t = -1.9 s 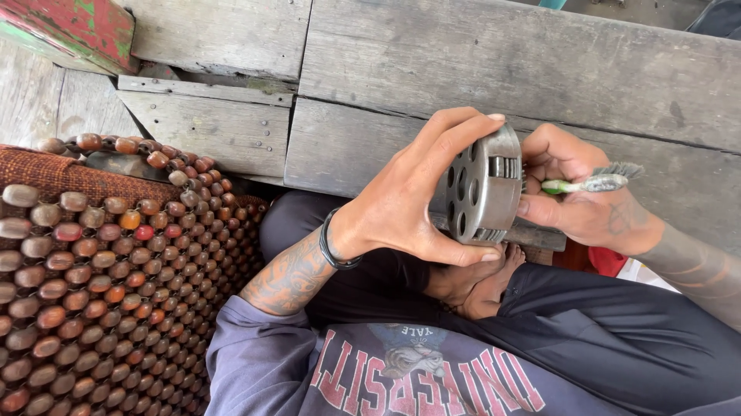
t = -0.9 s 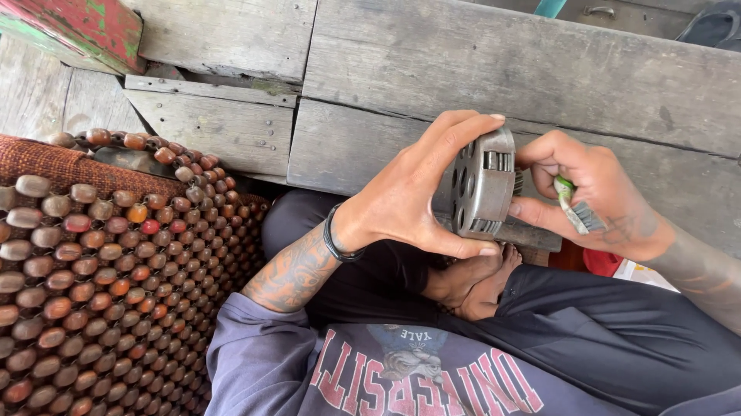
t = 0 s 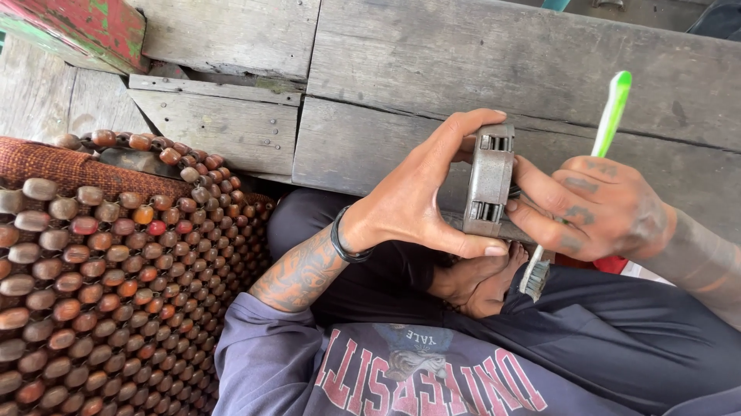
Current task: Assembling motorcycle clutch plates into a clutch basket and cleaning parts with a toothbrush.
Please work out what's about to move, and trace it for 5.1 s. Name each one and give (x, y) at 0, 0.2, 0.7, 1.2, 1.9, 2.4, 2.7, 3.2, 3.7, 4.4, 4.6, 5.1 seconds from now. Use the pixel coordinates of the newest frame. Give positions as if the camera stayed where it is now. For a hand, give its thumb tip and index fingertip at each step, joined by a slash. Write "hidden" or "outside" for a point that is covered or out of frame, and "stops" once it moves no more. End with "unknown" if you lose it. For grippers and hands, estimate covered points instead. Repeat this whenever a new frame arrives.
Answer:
green and white toothbrush: (578, 191) (573, 192) (577, 201) (586, 199) (578, 205) (582, 208) (581, 206) (582, 209) (585, 208) (586, 207) (583, 205) (555, 196)
left hand: (494, 250)/(499, 118) (496, 251)/(501, 119) (493, 249)/(501, 118) (484, 240)/(500, 116) (480, 242)/(507, 120) (481, 255)/(508, 124) (478, 257)/(509, 125) (478, 258)/(510, 126) (483, 257)/(513, 126) (485, 256)/(515, 125) (487, 255)/(513, 124) (495, 246)/(512, 124)
right hand: (526, 197)/(513, 198) (519, 206)/(527, 182) (520, 209)/(539, 182) (520, 197)/(544, 187) (512, 209)/(519, 179) (517, 215)/(519, 185) (515, 213)/(518, 186) (517, 218)/(519, 189) (518, 218)/(521, 189) (518, 215)/(524, 187) (516, 214)/(523, 186) (511, 213)/(513, 178)

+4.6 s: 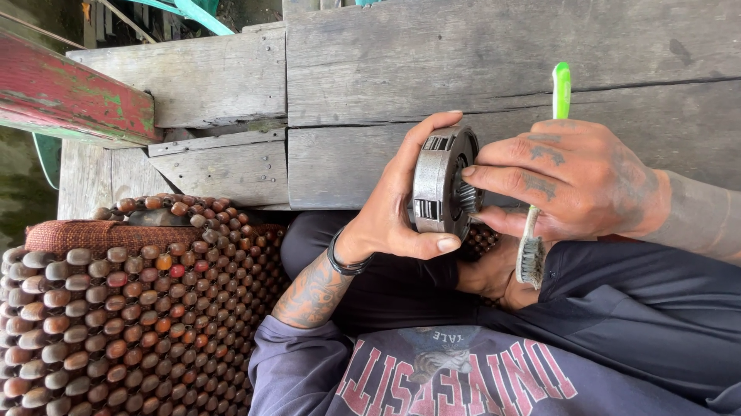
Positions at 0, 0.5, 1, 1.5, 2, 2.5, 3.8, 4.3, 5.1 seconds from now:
round metal clutch assembly with gear: (445, 186) (445, 180) (448, 184) (445, 191) (447, 184) (451, 182) (452, 185) (458, 192) (437, 152)
green and white toothbrush: (542, 180) (519, 175) (528, 183) (524, 197) (536, 191) (532, 189) (511, 185) (512, 201) (575, 179)
left hand: (451, 246)/(452, 116) (460, 236)/(451, 117) (458, 245)/(456, 121) (424, 223)/(461, 116) (422, 207)/(464, 113) (447, 235)/(453, 112) (460, 234)/(452, 122) (454, 240)/(463, 178) (427, 237)/(469, 68)
right hand: (483, 200)/(474, 173) (486, 199)/(468, 166) (481, 206)/(473, 176) (479, 208)/(471, 176) (482, 217)/(476, 170) (487, 209)/(475, 164) (487, 218)/(461, 151) (489, 211)/(463, 151) (516, 189)/(472, 178)

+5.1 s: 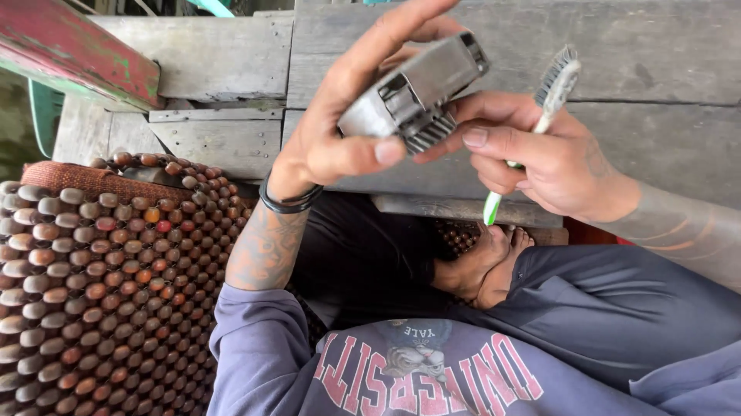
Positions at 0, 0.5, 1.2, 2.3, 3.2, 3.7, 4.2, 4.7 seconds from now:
round metal clutch assembly with gear: (412, 92) (580, 138) (594, 162) (504, 179) (479, 181) (475, 179) (447, 169) (432, 174)
green and white toothbrush: (534, 133) (638, 185) (594, 201) (552, 185) (540, 183) (538, 173) (520, 166) (504, 175)
left hand: (394, 162)/(442, 7) (569, 248)/outside (574, 271)/outside (500, 257)/(552, 113) (460, 247)/(499, 116) (458, 233)/(477, 115) (434, 220)/(444, 113) (407, 221)/(431, 119)
right hand: (482, 141)/(445, 130) (582, 181)/(612, 197) (581, 184)/(579, 189) (515, 207)/(513, 184) (510, 206)/(472, 172) (504, 206)/(476, 167) (483, 204)/(484, 153) (459, 209)/(465, 169)

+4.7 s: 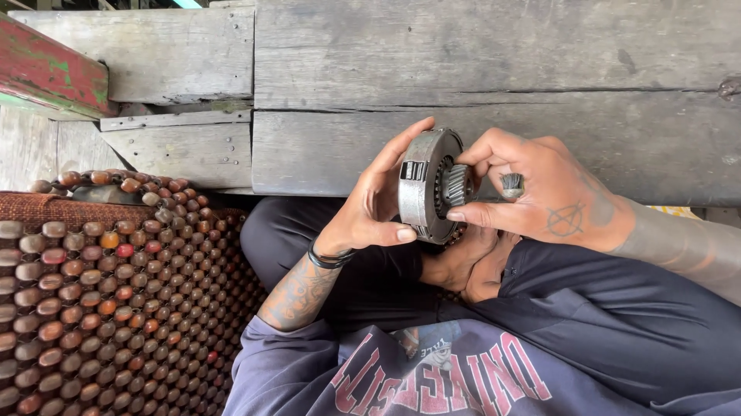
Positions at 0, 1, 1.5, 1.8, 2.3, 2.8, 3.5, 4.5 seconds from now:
round metal clutch assembly with gear: (433, 185) (433, 197) (441, 201) (433, 193) (405, 142) (434, 122) (459, 144) (451, 140)
green and white toothbrush: (512, 184) (503, 209) (500, 216) (495, 208) (550, 152) (571, 155) (551, 101) (483, 108)
left hand: (411, 239)/(429, 125) (406, 249)/(426, 137) (418, 247)/(442, 142) (393, 213)/(439, 142) (357, 122)/(421, 116) (441, 168)/(436, 76) (437, 200)/(429, 100) (425, 197)/(436, 88)
right hand: (465, 221)/(469, 178) (466, 230)/(469, 186) (465, 233)/(470, 193) (459, 238)/(460, 161) (511, 183)/(516, 109) (532, 184)/(533, 113) (549, 125)/(551, 97) (472, 196)/(472, 83)

